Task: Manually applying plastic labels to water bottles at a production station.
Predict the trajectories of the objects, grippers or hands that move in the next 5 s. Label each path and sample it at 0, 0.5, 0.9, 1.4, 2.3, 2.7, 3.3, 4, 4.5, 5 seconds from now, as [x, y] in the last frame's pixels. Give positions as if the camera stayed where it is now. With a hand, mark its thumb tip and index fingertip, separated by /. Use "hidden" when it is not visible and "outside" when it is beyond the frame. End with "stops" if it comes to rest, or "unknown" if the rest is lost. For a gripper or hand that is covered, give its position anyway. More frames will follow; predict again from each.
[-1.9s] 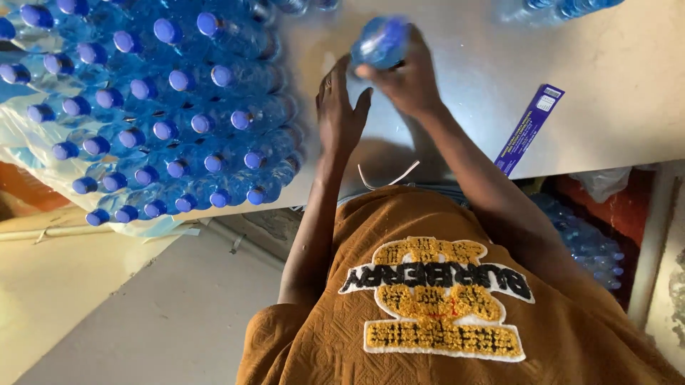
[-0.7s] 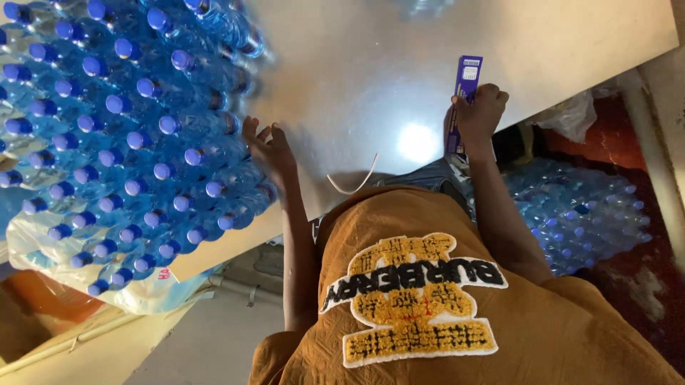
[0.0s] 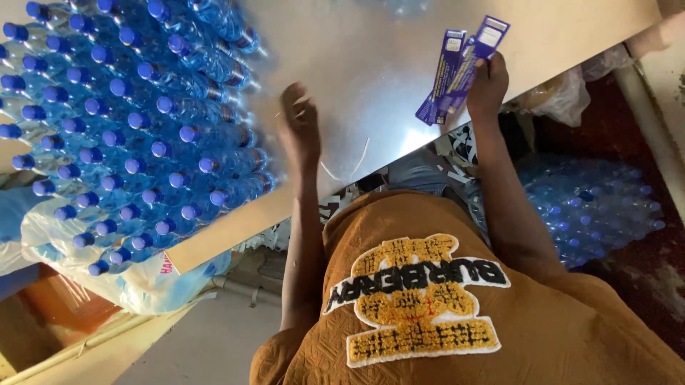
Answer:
purple bottle label: [473, 64] [360, 134] [314, 196] [321, 185] [175, 278] [243, 273] [235, 274] [93, 254] [398, 42] [370, 52]
left hand: [311, 101]/[302, 87] [352, 112]/[349, 104] [337, 150]/[327, 134] [299, 210]/[296, 204] [195, 234]/[195, 228] [266, 215]/[270, 208] [255, 223]/[265, 214] [257, 206]/[221, 209] [345, 22]/outside unknown
right hand: [478, 61]/[471, 58] [382, 114]/[376, 109] [332, 145]/[339, 151] [368, 133]/[374, 137] [319, 183]/[309, 181] [267, 219]/[264, 202] [268, 200]/[267, 207] [318, 173]/[313, 177] [430, 80]/[434, 70] [417, 58]/[423, 58]

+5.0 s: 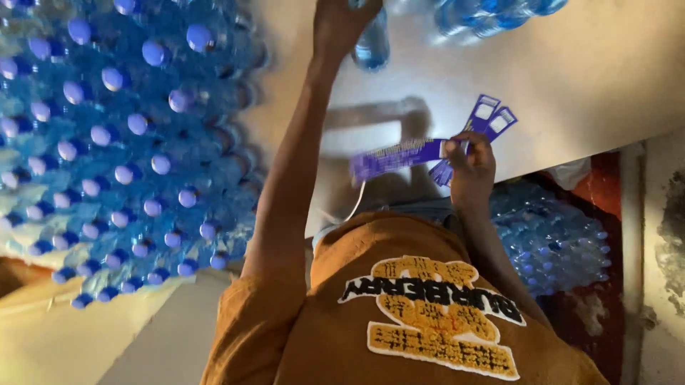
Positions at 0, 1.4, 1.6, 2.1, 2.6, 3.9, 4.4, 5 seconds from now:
blue-capped water bottle: hidden [371, 109] [372, 111] [355, 113] [347, 110] [338, 93] [256, 80] [247, 76]
purple bottle label: [405, 156] [363, 130] [364, 130] [356, 133] [343, 135] [315, 129] hidden hidden
right hand: [447, 144]/[454, 141] [403, 116]/[403, 121] [401, 116]/[401, 119] [376, 107]/[368, 107] [351, 91]/[344, 89] [319, 96]/[327, 87] [252, 99]/[258, 73] [488, 107]/[499, 99]

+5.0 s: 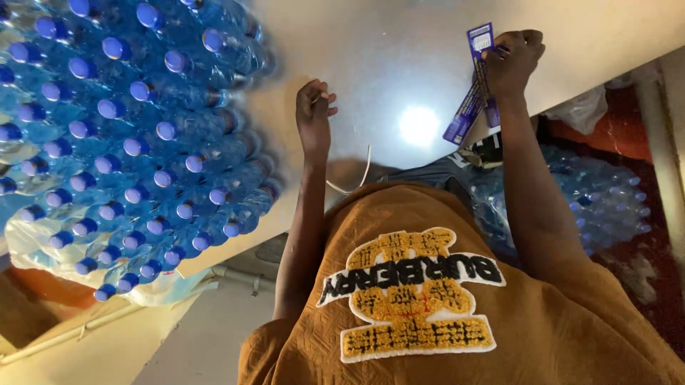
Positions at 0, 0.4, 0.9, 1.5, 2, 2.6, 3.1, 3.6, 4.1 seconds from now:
purple bottle label: [485, 71] [486, 64] [381, 136] [326, 192] [318, 253] [257, 266] [207, 378] [163, 350] [399, 69]
white label backing strip: hidden hidden hidden [312, 201] [334, 303] [297, 215] [262, 353] [330, 262] hidden
left hand: [322, 93]/[319, 84] [372, 84]/[376, 70] [373, 122]/[363, 111] [295, 216]/[291, 220] [315, 248]/[309, 237] [233, 306]/[234, 294] outside [254, 349]/[240, 345] [368, 102]/[356, 69]
right hand: [487, 53]/[498, 41] [493, 54]/[494, 46] [399, 121]/[399, 126] [348, 177]/[357, 178] [326, 238]/[319, 223] [315, 204]/[316, 203] [285, 297]/[247, 257] [327, 260]/[312, 242] [440, 98]/[455, 90]

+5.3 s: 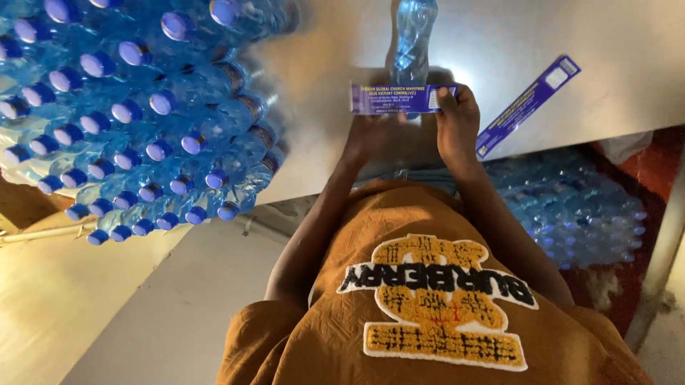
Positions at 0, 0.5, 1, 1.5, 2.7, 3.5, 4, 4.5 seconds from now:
blue-capped water bottle: [411, 51] [408, 66] [409, 71] [408, 74] [387, 68] [443, 101] [377, 76] [243, 82]
purple bottle label: [402, 98] [392, 97] [393, 98] [390, 98] [375, 100] [387, 150] [357, 125] hidden
left hand: [408, 115]/[396, 100] [388, 90]/[375, 84] [385, 91]/[369, 82] [386, 90]/[368, 83] [364, 94]/[355, 82] [389, 143]/[371, 120] [334, 109]/[340, 92] [234, 106]/[239, 81]
right hand: [443, 85]/[445, 88] [439, 88]/[438, 90] [441, 90]/[440, 94] [439, 88]/[439, 95] [381, 47]/[379, 43] [529, 47]/[432, 56] [355, 107]/[365, 75] [243, 100]/[241, 66]

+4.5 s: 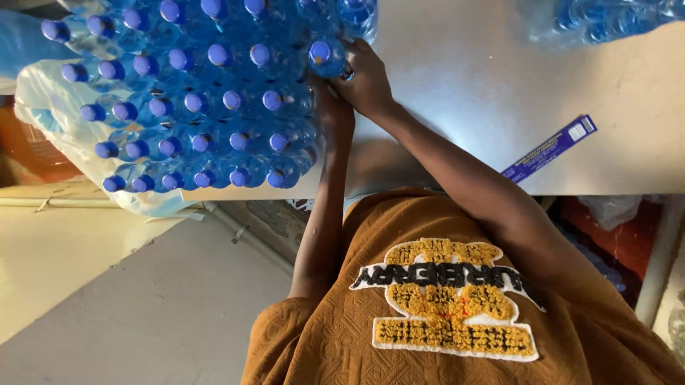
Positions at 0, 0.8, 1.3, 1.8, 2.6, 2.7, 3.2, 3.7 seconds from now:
purple bottle label: [548, 150] [540, 155] [551, 146] [558, 139] [439, 194] [430, 200] [388, 218] [375, 240]
white label backing strip: hidden hidden hidden hidden hidden hidden [361, 206] [367, 256]
left hand: [312, 78]/[322, 58] [338, 89]/[329, 81] [345, 132]/[329, 117] [354, 156]/[340, 136] [441, 174]/[441, 160] [430, 182]/[423, 166] [360, 211]/[355, 209] [353, 231]/[346, 209]
right hand: [319, 75]/[328, 45] [536, 146]/[564, 157] [536, 145]/[575, 147] [569, 142]/[566, 142] [462, 190]/[456, 174] [455, 190]/[451, 176] [401, 203]/[403, 209] [396, 239]/[396, 233]

